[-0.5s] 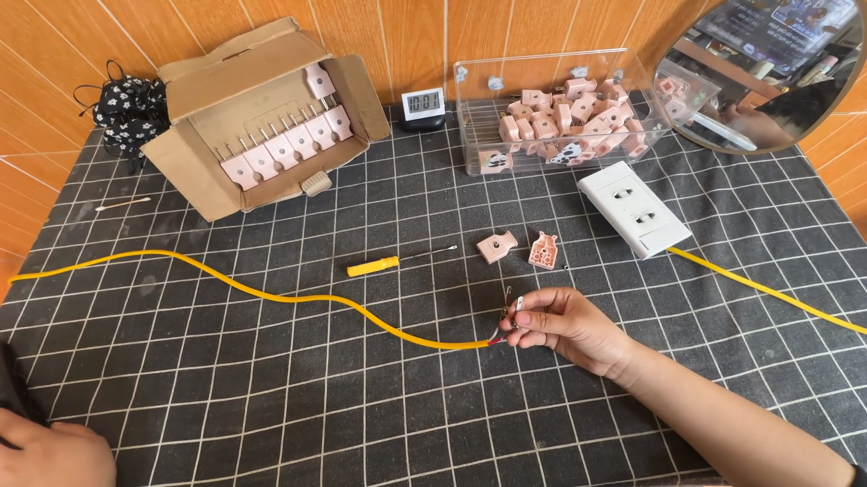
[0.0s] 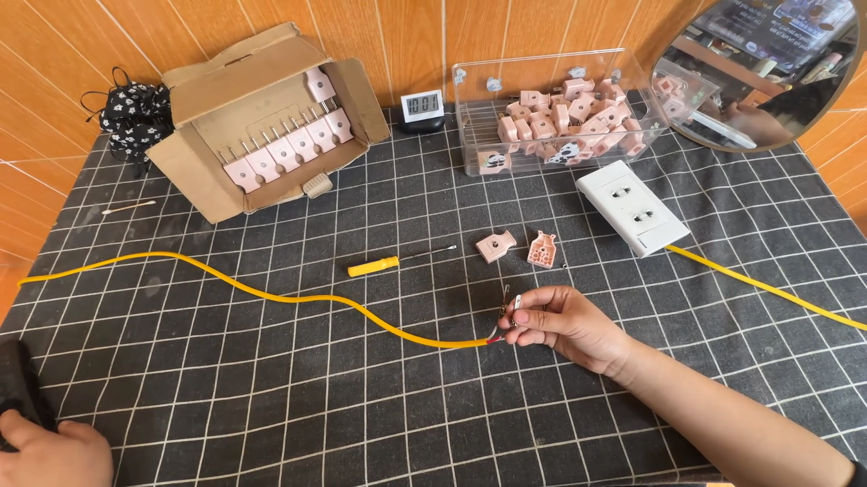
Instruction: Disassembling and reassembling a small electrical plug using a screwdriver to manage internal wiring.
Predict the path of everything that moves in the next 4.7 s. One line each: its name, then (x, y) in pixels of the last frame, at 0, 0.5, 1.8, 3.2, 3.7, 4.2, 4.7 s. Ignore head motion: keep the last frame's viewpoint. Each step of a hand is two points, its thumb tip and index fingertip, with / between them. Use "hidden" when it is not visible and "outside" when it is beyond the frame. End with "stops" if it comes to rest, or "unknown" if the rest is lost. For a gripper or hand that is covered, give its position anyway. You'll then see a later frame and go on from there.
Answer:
yellow and blue screwdriver: (387, 262) (387, 262) (437, 291) (434, 279) (401, 256) stops
yellow cable with metal prongs: (268, 296) (275, 297) (288, 294) stops
black remote control: (18, 392) (103, 400) (103, 400) (103, 400) hidden hidden hidden
left hand: (62, 426)/(3, 415) (96, 364)/(20, 361) (436, 283)/(444, 283) (432, 287)/(447, 282) (204, 258)/(178, 226) unknown
right hand: (517, 320)/(506, 314) (523, 309)/(510, 304) (531, 288)/(520, 281) (520, 291)/(514, 287) (533, 300)/(524, 293) (529, 303)/(519, 299) (533, 298)/(523, 293)

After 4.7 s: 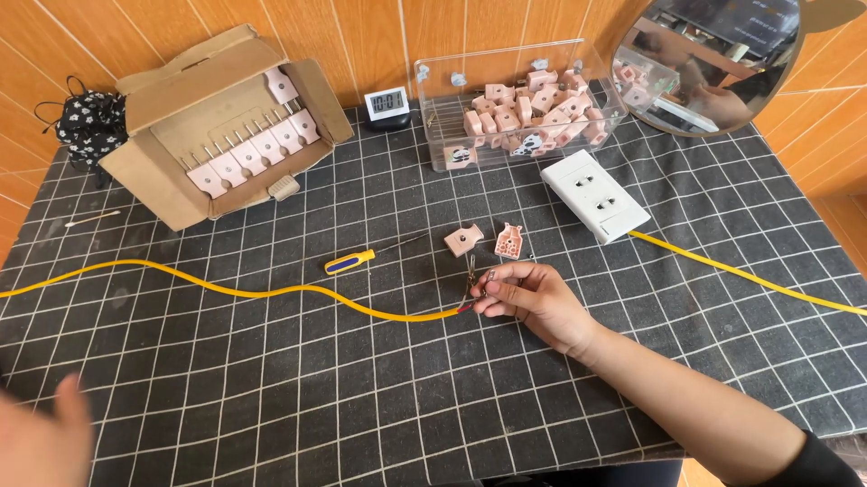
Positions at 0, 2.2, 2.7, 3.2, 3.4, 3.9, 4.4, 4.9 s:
pink ribbed plug housing half: (508, 242) (533, 239) (525, 233) (528, 231) (533, 237) (529, 243) (502, 264) (494, 267)
right hand: (493, 289)/(483, 284) (525, 234)/(520, 224) (531, 221)/(522, 223) (524, 231)/(516, 228) (524, 237)/(515, 234) (514, 244)/(505, 229) (495, 269)/(479, 248) (488, 283)/(472, 252)

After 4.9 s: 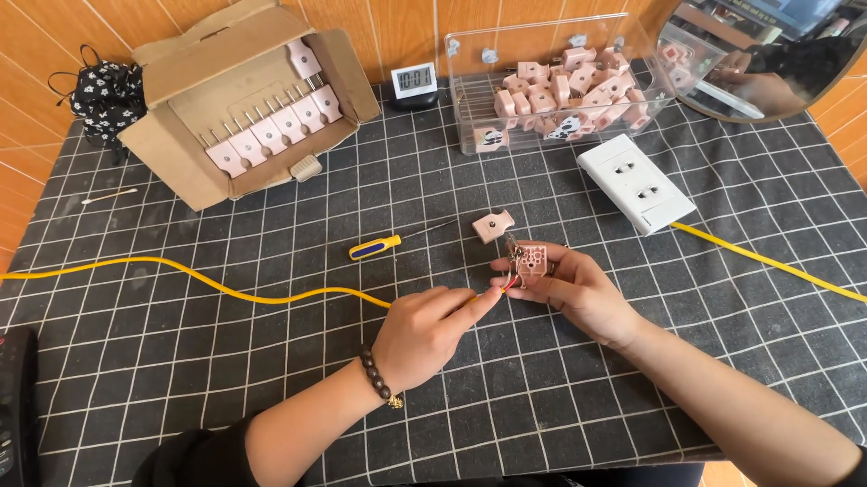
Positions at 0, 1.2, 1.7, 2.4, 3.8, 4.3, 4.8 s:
yellow cable with metal prongs: (268, 300) (270, 301) (272, 299) (272, 311) (265, 316) stops
pink ribbed plug housing half: (531, 264) (521, 275) (520, 283) (525, 276) (500, 311) (492, 319) (492, 320)
left hand: (471, 308)/(502, 291) (467, 310)/(493, 297) (467, 317)/(490, 304) (476, 320)/(503, 303) (482, 290)/(488, 286) (485, 293)/(491, 290) (485, 292)/(489, 281)
right hand: (525, 281)/(506, 246) (518, 292)/(496, 261) (508, 278)/(492, 270) (527, 263)/(499, 255) (488, 286)/(470, 311) (468, 310)/(468, 336) (468, 309)/(466, 332)

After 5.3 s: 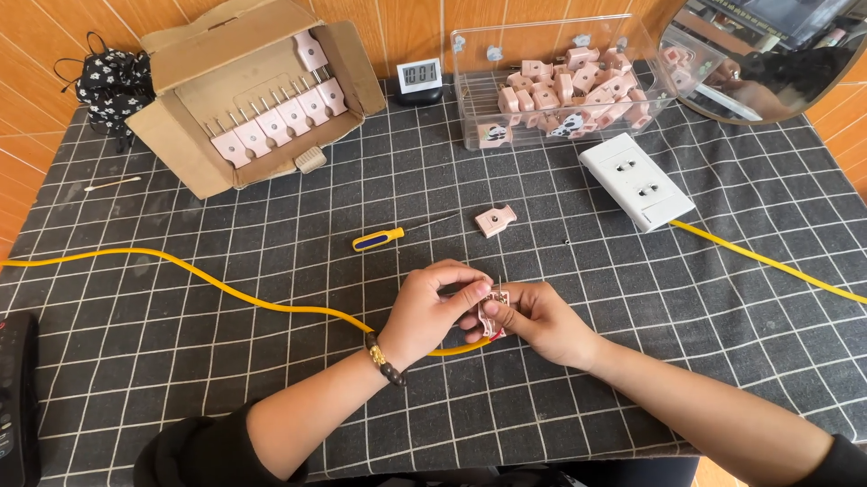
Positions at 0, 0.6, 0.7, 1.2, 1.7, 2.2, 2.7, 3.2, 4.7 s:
yellow cable with metal prongs: (271, 306) (276, 294) (277, 295) (276, 287) (275, 303) stops
pink ribbed plug housing half: (493, 313) (531, 260) (530, 262) (522, 266) (518, 271) (516, 276) (517, 273) (516, 277) (513, 284)
pink smooth plug cover half: (494, 219) (494, 219) (494, 219) (494, 219) (494, 219) (494, 219) (494, 219) (494, 219) (455, 246)
left hand: (487, 285)/(489, 276) (488, 304)/(505, 283) (481, 306)/(506, 291) (482, 307)/(515, 294) (485, 317)/(518, 290) (483, 317)/(507, 304) (487, 312)/(509, 289) (481, 318)/(497, 309) (453, 280)/(460, 244)
right hand: (467, 303)/(467, 326) (529, 242)/(505, 249) (529, 243)/(504, 250) (520, 250)/(496, 256) (513, 259)/(491, 267) (509, 262)/(493, 269) (509, 262)/(492, 269) (505, 264)/(490, 272) (503, 274)/(486, 283)

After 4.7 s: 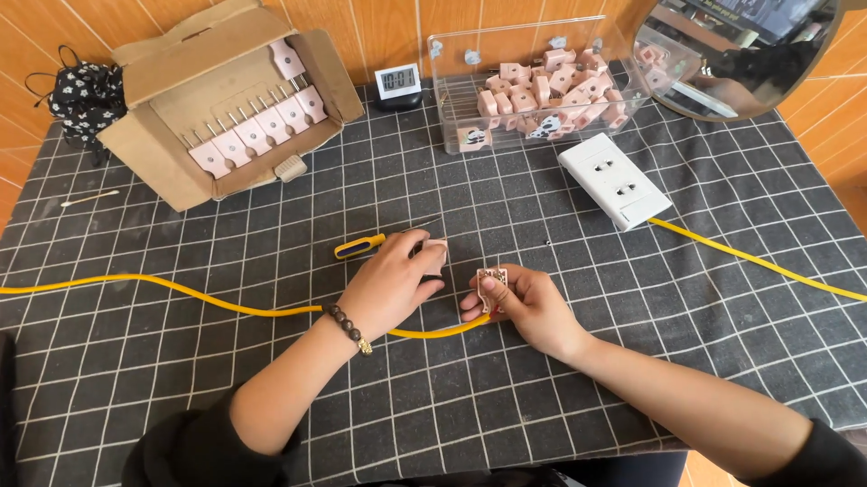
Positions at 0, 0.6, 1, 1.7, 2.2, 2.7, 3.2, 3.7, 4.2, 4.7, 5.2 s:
pink ribbed plug housing half: (493, 288) (494, 292) (499, 289) (497, 285) (493, 284) (486, 293) (466, 269) (492, 298) (482, 285) (485, 288) (494, 281)
pink smooth plug cover half: (435, 253) (473, 268) (485, 284) (488, 283) (489, 282) (481, 291) (461, 269) (486, 299) (474, 284) (479, 286) (490, 280)
tiny dark screw: (547, 242) (547, 242) (547, 242) (547, 242) (547, 242) (547, 242) (544, 244) hidden hidden hidden (492, 288)
left hand: (435, 286)/(441, 250) (475, 292)/(475, 255) (487, 305)/(489, 274) (486, 303)/(491, 273) (485, 302)/(491, 269) (485, 292)/(484, 278) (463, 258)/(468, 251) (482, 284)/(481, 280) (480, 283)/(474, 271) (484, 288)/(479, 272) (442, 262)/(441, 246)
right hand: (483, 278)/(467, 288) (480, 281)/(473, 294) (478, 279)/(473, 295) (488, 289)/(473, 291) (474, 293)/(471, 268) (475, 313)/(477, 253) (548, 251)/(544, 239) (499, 274)/(496, 272) (490, 292)/(472, 281) (483, 316)/(477, 287) (480, 304)/(484, 286)

